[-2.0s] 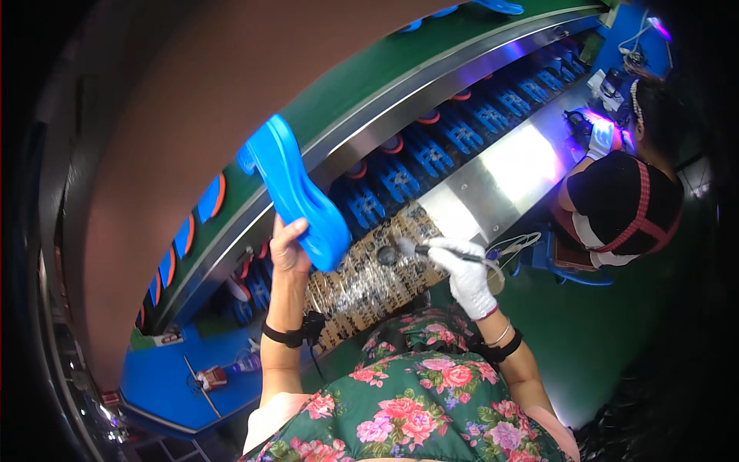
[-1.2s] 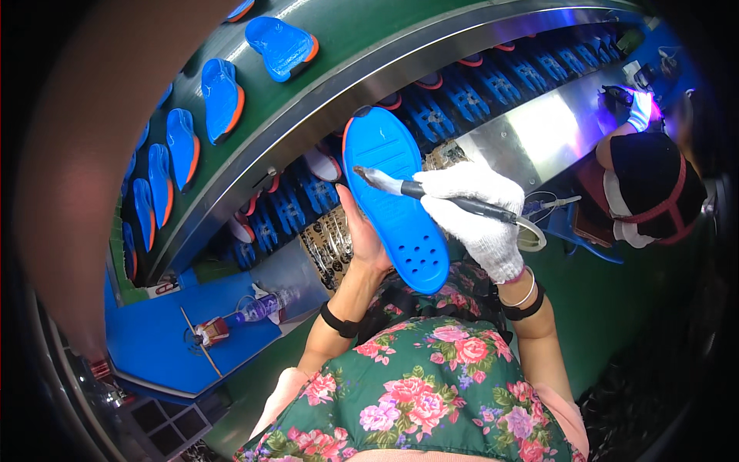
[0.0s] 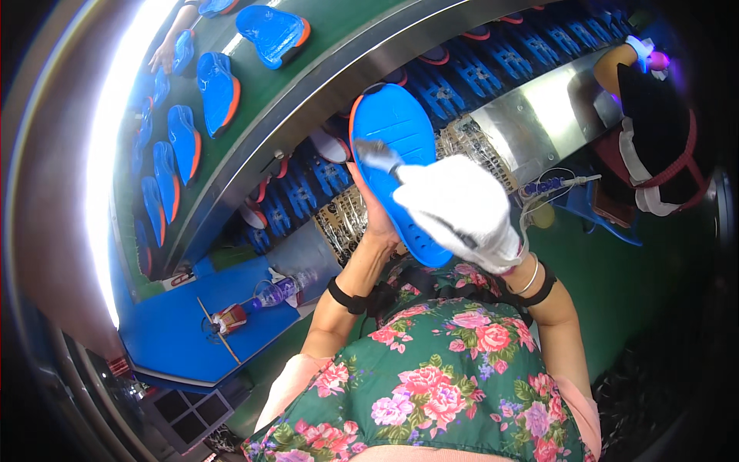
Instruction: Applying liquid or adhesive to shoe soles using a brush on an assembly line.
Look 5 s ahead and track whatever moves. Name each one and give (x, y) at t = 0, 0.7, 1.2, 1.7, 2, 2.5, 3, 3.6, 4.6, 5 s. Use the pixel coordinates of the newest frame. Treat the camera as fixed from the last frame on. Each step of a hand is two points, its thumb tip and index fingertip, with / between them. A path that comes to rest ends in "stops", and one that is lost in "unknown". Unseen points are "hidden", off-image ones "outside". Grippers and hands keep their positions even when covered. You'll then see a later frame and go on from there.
glue brush with tube: (421, 191) (422, 222) (433, 248) (439, 241) (440, 256) (483, 178) (494, 206) (490, 152) (485, 202) (489, 192)
blue sole with orange edge: (398, 173) (377, 159) (369, 151) (400, 153) (420, 158) (421, 166) (437, 164) (445, 166) (417, 130) (413, 123)
left hand: (337, 171)/(397, 141) (315, 164)/(406, 156) (308, 154)/(393, 141) (337, 120)/(429, 128) (369, 110)/(441, 138) (402, 146)/(436, 142) (373, 164)/(433, 153) (416, 180)/(451, 164) (382, 137)/(452, 114) (371, 125)/(444, 103)
right hand: (419, 211)/(404, 193) (419, 239)/(411, 228) (429, 252)/(425, 242) (433, 254)/(423, 243) (432, 262)/(422, 253) (473, 188)/(470, 170) (478, 210)/(479, 196) (480, 175)/(470, 146) (469, 204)/(471, 190) (471, 210)/(470, 194)

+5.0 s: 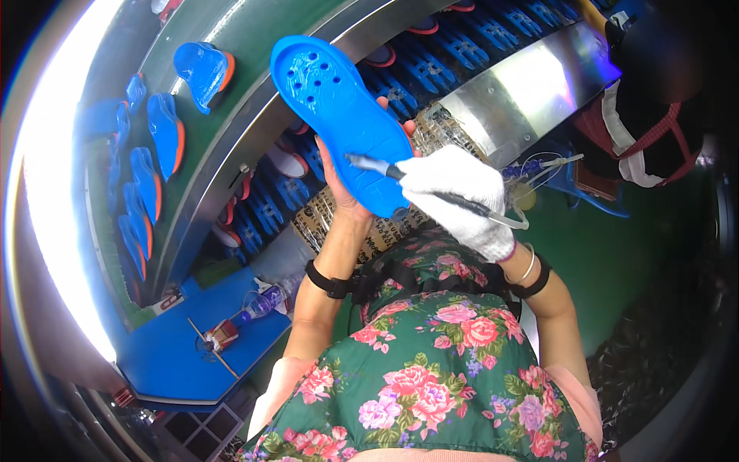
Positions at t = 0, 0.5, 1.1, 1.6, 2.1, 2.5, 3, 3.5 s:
glue brush with tube: (425, 185) (397, 221) (416, 197) (413, 216) (430, 198) (451, 105) (480, 129) (459, 144)
blue sole with orange edge: (346, 125) (341, 102) (380, 119) (404, 127) (388, 111) (392, 130) (283, 64) hidden
left hand: (304, 136)/(378, 98) (300, 122)/(371, 93) (335, 120)/(400, 117) (354, 128)/(412, 127) (346, 118)/(402, 118) (358, 127)/(412, 125) (212, 112)/(310, 37) (224, 52)/(269, 16)
right hand: (410, 206)/(402, 191) (392, 232)/(378, 219) (409, 213)/(400, 201) (411, 236)/(396, 225) (415, 207)/(410, 194) (444, 118)/(431, 104) (485, 138)/(478, 119) (458, 147)/(453, 135)

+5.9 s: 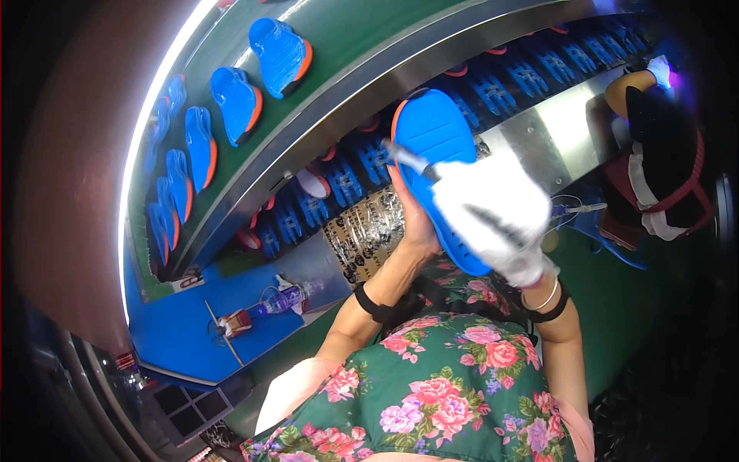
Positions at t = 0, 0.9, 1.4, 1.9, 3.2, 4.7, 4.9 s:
glue brush with tube: (450, 191) (444, 218) (464, 223) (457, 253) (524, 201) (489, 224) (501, 207)
blue sole with orange edge: (439, 179) (417, 171) (401, 158) (419, 144) (469, 167) (448, 147) (444, 147)
left hand: (385, 168)/(443, 151) (354, 160)/(436, 149) (343, 150)/(426, 133) (352, 122)/(442, 121) (414, 148)/(470, 151) (419, 152)/(485, 146) (411, 146)/(481, 138)
right hand: (456, 203)/(454, 180) (448, 230)/(438, 218) (454, 236)/(448, 225) (457, 260)/(448, 247) (512, 203)/(513, 191) (484, 226)/(482, 213) (490, 220)/(492, 206)

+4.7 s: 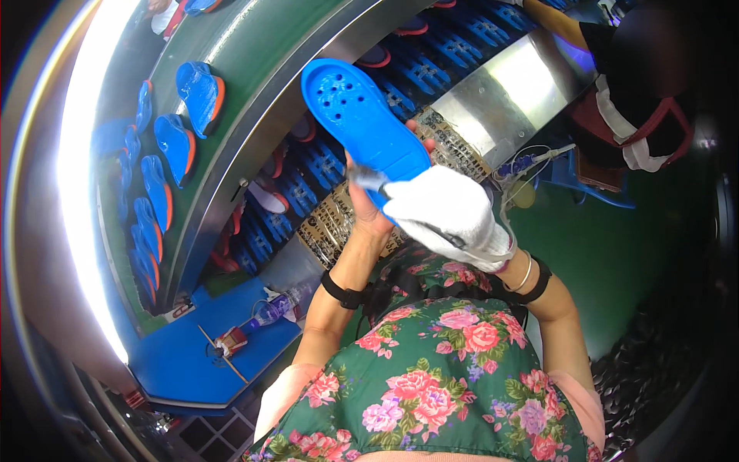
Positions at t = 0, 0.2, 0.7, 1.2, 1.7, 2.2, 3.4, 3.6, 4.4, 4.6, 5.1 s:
glue brush with tube: (410, 208) (422, 187) (416, 236) (421, 189) (420, 222) (426, 231) (442, 137) (432, 152) (452, 148) (457, 145) (451, 134)
blue sole with orange edge: (367, 136) (365, 137) (364, 137) (364, 112) (392, 112) (407, 118) (237, 67) hidden hidden hidden (203, 70)
blue sole with orange edge: hidden hidden hidden hidden hidden hidden hidden hidden hidden (259, 45) (353, 120)
left hand: (337, 150)/(409, 124) (329, 145)/(403, 117) (327, 140)/(401, 114) (317, 125)/(390, 101) (337, 125)/(419, 108) (349, 130)/(421, 126) (205, 83)/(243, 44) (204, 96)/(237, 52) (218, 3)/(221, 7) (241, 86)/(217, 74) (354, 139)/(364, 111)
right hand: (407, 211)/(397, 199) (414, 202)/(409, 188) (415, 238)/(408, 229) (417, 203)/(413, 191) (422, 235)/(410, 227) (426, 241)/(412, 233) (442, 146)/(436, 131) (431, 158)/(426, 145) (441, 153)/(436, 143) (447, 150)/(441, 139) (455, 144)/(454, 128)

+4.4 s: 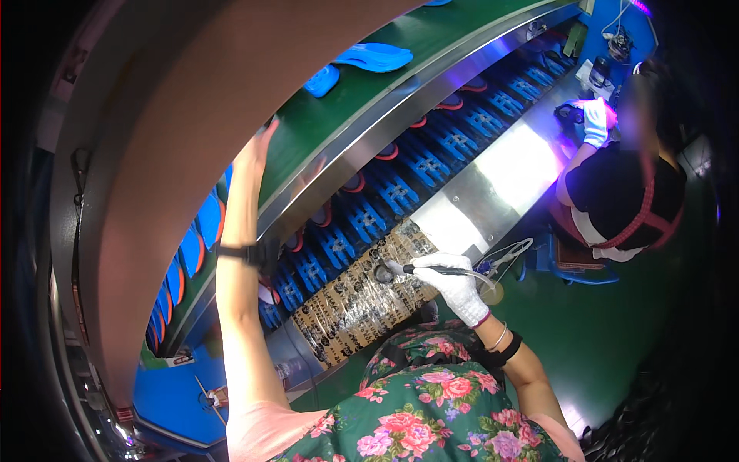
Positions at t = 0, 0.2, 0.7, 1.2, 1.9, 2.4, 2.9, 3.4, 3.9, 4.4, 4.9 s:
glue brush with tube: (427, 270) (430, 269) (419, 276) (380, 296) (364, 284) (358, 319) (375, 312) (369, 330) (376, 345) (384, 327) (410, 287)
blue sole with orange edge: hidden (285, 167) (354, 244) (364, 286) (362, 290) (347, 277) (335, 271) (329, 266) (335, 265) (360, 265) (381, 279)
left hand: (254, 111)/(255, 110) (270, 203)/(249, 181) (353, 262)/(362, 236) (313, 280)/(360, 254) (314, 287)/(360, 257) (308, 279)/(348, 252) (291, 272)/(353, 256) (288, 268)/(348, 261) (290, 251)/(353, 247) (312, 239)/(376, 250) (370, 273)/(387, 268)
right hand: (418, 274)/(415, 265) (422, 274)/(419, 264) (422, 282)/(421, 272) (375, 299)/(369, 291) (365, 299)/(354, 290) (362, 322)/(350, 315) (369, 323)/(360, 316) (372, 339)/(361, 332) (375, 348)/(365, 343) (377, 339)/(369, 333) (403, 292)/(398, 282)

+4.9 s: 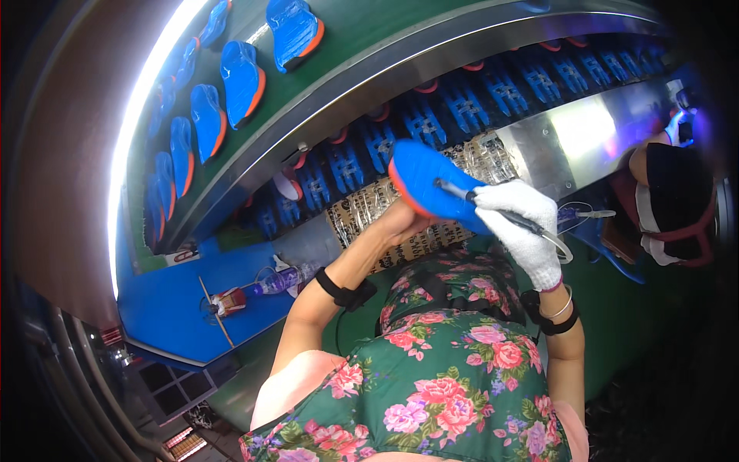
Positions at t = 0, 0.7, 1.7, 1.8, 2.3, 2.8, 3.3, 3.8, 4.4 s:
glue brush with tube: (494, 208) (504, 213) (489, 185) (486, 185) (462, 230) (478, 222) (457, 260) (453, 266) (453, 255)
blue sole with orange edge: (445, 191) (442, 182) (433, 159) (432, 156) (422, 139) (420, 136) (436, 137) (472, 153) (462, 135)
left hand: (435, 180)/(453, 180) (387, 183)/(459, 172) (409, 158)/(464, 148) (408, 156)/(464, 145) (387, 141)/(464, 130) (383, 131)/(455, 127) (394, 135)/(457, 131) (419, 143)/(474, 158) (409, 133)/(476, 138)
right hand: (484, 212)/(482, 198) (491, 211)/(495, 198) (477, 201)/(479, 184) (478, 201)/(481, 183) (452, 242)/(450, 228) (466, 232)/(467, 221) (449, 273)/(443, 260) (450, 280)/(439, 270) (444, 264)/(444, 251)

